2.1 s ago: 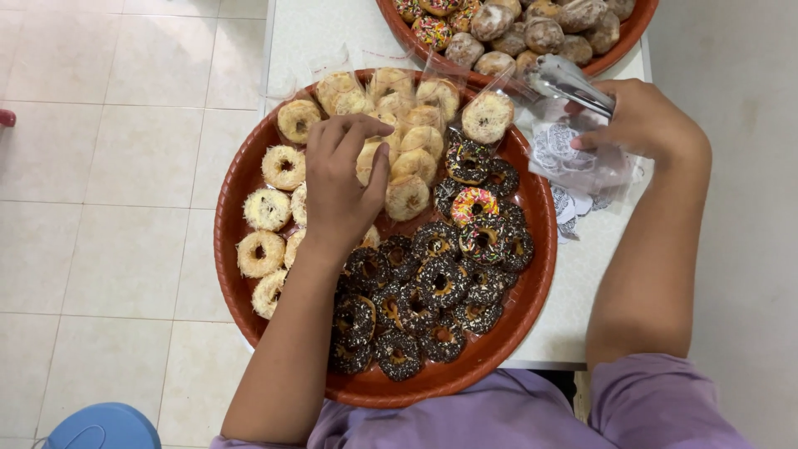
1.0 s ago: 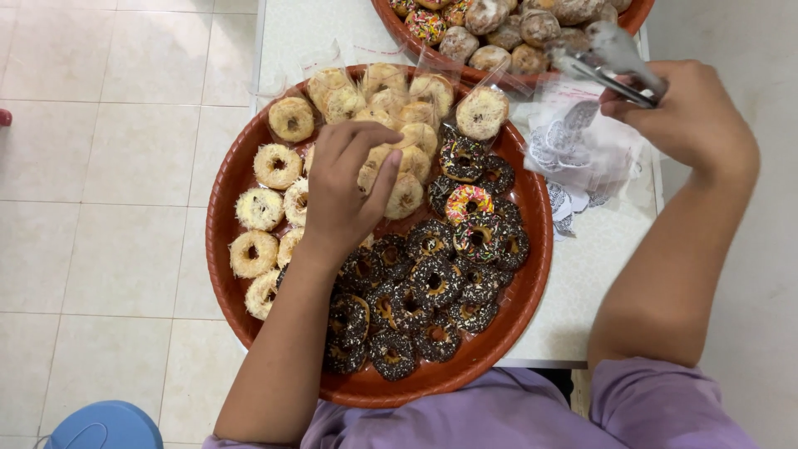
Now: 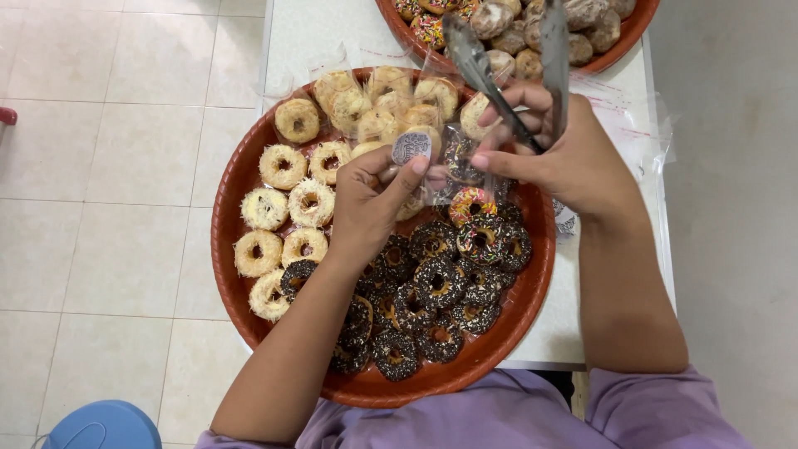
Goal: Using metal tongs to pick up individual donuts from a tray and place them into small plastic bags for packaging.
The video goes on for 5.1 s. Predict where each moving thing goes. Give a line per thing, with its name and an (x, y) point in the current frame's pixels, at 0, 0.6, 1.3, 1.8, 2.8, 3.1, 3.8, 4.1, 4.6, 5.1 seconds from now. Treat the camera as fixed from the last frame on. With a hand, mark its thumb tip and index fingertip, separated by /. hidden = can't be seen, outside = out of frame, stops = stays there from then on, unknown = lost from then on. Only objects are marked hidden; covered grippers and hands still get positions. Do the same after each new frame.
metal tongs: (514, 77) (488, 95) (488, 97) (480, 110) (486, 108) (483, 116) (468, 121) (467, 121) (468, 118) (475, 111)
small clear plastic bag: (446, 156) (430, 168) (424, 170) (419, 168) (436, 175) (439, 175) (439, 180) (440, 180) (440, 177) (446, 164)
small printed sticker label: (411, 148) (391, 167) (390, 167) (390, 172) (406, 161) (410, 160) (414, 165) (416, 166) (421, 162) (424, 159)
left hand: (422, 164)/(433, 151) (441, 183)/(419, 153) (443, 187)/(412, 145) (444, 186)/(414, 145) (412, 157)/(417, 162) (420, 160)/(411, 171) (421, 165)/(412, 184) (421, 165)/(412, 184) (417, 164)/(426, 171) (413, 161)/(432, 167)
right hand: (474, 162)/(483, 125) (454, 164)/(462, 130) (447, 163)/(462, 126) (434, 175)/(450, 144) (449, 155)/(456, 148) (444, 179)/(465, 157) (434, 182)/(458, 148) (432, 180)/(454, 157) (438, 167)/(453, 149) (437, 171)/(461, 144)

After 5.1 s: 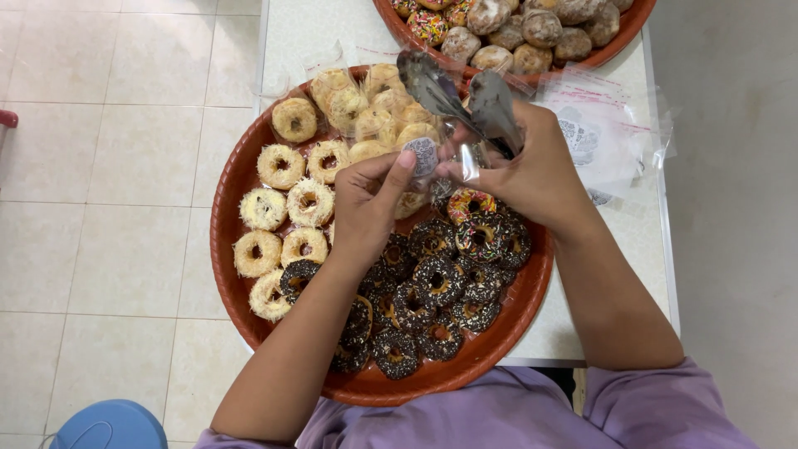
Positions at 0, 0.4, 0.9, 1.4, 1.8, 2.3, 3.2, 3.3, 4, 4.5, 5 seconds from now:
metal tongs: (471, 109) (469, 111) (538, 90) (607, 179) (657, 114) (492, 73) (537, 70) (531, 78) (516, 156) (506, 172) (489, 178)
small clear plastic bag: (443, 162) (441, 161) (416, 142) (424, 131) (413, 127) (430, 162) (431, 168) (431, 166) (432, 169) (444, 179) (453, 181)
small printed sticker label: (420, 157) (421, 157) (479, 145) hidden hidden hidden hidden hidden hidden hidden hidden
left hand: (410, 160)/(429, 165) (411, 162)/(432, 170) (397, 148)/(418, 144) (371, 139)/(386, 140) (394, 153)/(383, 154) (411, 177)/(396, 184) (433, 181)/(409, 139) (434, 182)/(410, 137) (440, 190)/(422, 144) (448, 198)/(434, 142) (439, 189)/(452, 166)
right hand: (434, 170)/(458, 142) (433, 174)/(457, 149) (495, 163)/(514, 137) (591, 221)/(599, 211) (599, 161)/(620, 148) (461, 130)/(475, 123) (593, 72)/(505, 101) (562, 104)/(529, 105) (529, 169)/(527, 166) (525, 184)/(520, 179) (500, 190)/(504, 193)

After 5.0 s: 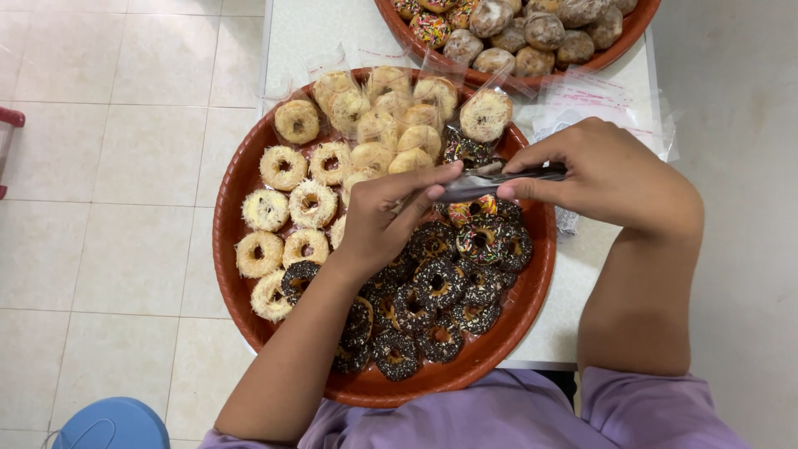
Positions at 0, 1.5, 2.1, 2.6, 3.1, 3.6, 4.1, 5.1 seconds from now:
metal tongs: (491, 182) (493, 157) (493, 157) (494, 149) (487, 161) (486, 160) (517, 139) (295, 163)
small clear plastic bag: (455, 185) (458, 152) (465, 160) (456, 152) (457, 160) (451, 161) (406, 139) (169, 112)
left hand: (441, 193)/(454, 170) (422, 168)/(401, 119) (433, 185)/(423, 132) (431, 183)/(408, 118) (425, 175)/(428, 140) (425, 172)/(422, 149) (370, 140)/(370, 139) (137, 144)/(143, 135)
right hand: (502, 194)/(506, 197) (504, 176)/(509, 155) (505, 183)/(499, 144) (499, 178)/(494, 128) (501, 179)/(495, 142) (500, 183)/(494, 142) (525, 165)/(525, 127) (299, 181)/(328, 165)

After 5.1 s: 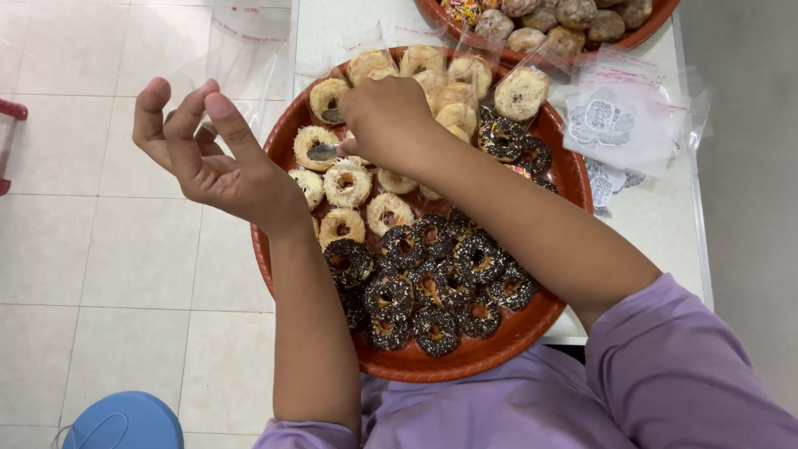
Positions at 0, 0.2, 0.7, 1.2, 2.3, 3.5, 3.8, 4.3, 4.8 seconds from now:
metal tongs: (337, 137) (332, 143) (327, 151) (329, 135) (388, 186) (603, 142) (607, 145) (595, 149) (578, 147)
small clear plastic bag: (243, 69) (241, 68) (244, 68) (245, 66) (253, 68) (444, 121) (459, 129) (469, 140) (481, 147)
cheese-topped mini donut: (315, 147) (317, 145) (317, 145) (309, 132) (346, 199) (509, 142) (512, 146) (501, 155) (489, 152)
left hand: (212, 100)/(216, 93) (209, 100)/(213, 92) (213, 101)/(217, 90) (211, 101)/(219, 92) (222, 100)/(229, 90) (416, 116)/(420, 100) (433, 125)/(438, 109) (441, 135)/(449, 117) (450, 139)/(460, 122)
right hand: (339, 156)/(370, 138) (333, 160)/(367, 147) (330, 168)/(363, 151) (333, 155)/(363, 134) (403, 212)/(411, 173) (614, 176)/(602, 123) (616, 176)/(601, 126) (601, 170)/(589, 130) (583, 165)/(575, 128)

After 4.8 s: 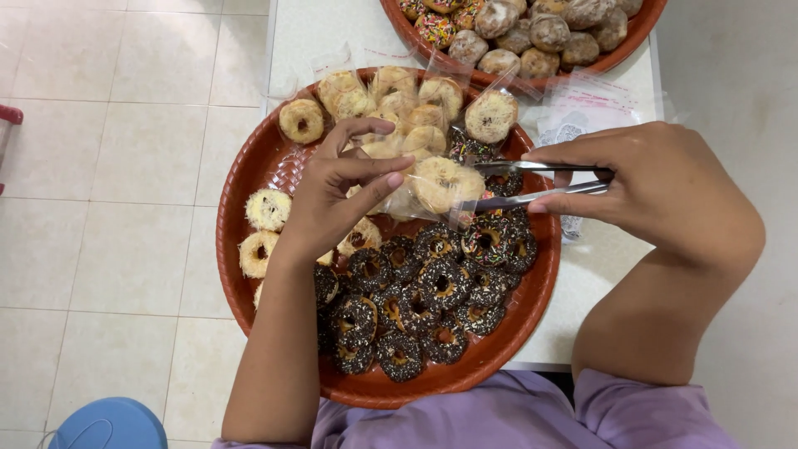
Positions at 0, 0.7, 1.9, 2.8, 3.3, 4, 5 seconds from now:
metal tongs: (530, 185) (513, 174) (507, 169) (525, 170) (558, 165) (602, 100) (484, 72)
small clear plastic bag: (430, 185) (443, 172) (439, 167) (439, 167) (428, 164) (405, 147) (435, 169)
cheese-topped mini donut: (446, 185) (432, 172) (421, 165) (418, 166) (413, 163) (395, 157) (436, 177)
left hand: (398, 176)/(409, 158) (417, 179)/(420, 144) (412, 166)/(372, 199) (408, 163)/(408, 178) (400, 163)/(389, 182) (416, 189)/(410, 148) (418, 170)/(417, 154)
right hand: (534, 204)/(529, 165) (521, 197)/(517, 145) (502, 192)/(507, 141) (522, 202)/(527, 136) (558, 201)/(562, 132) (608, 139)/(622, 86) (453, 142)/(472, 98)

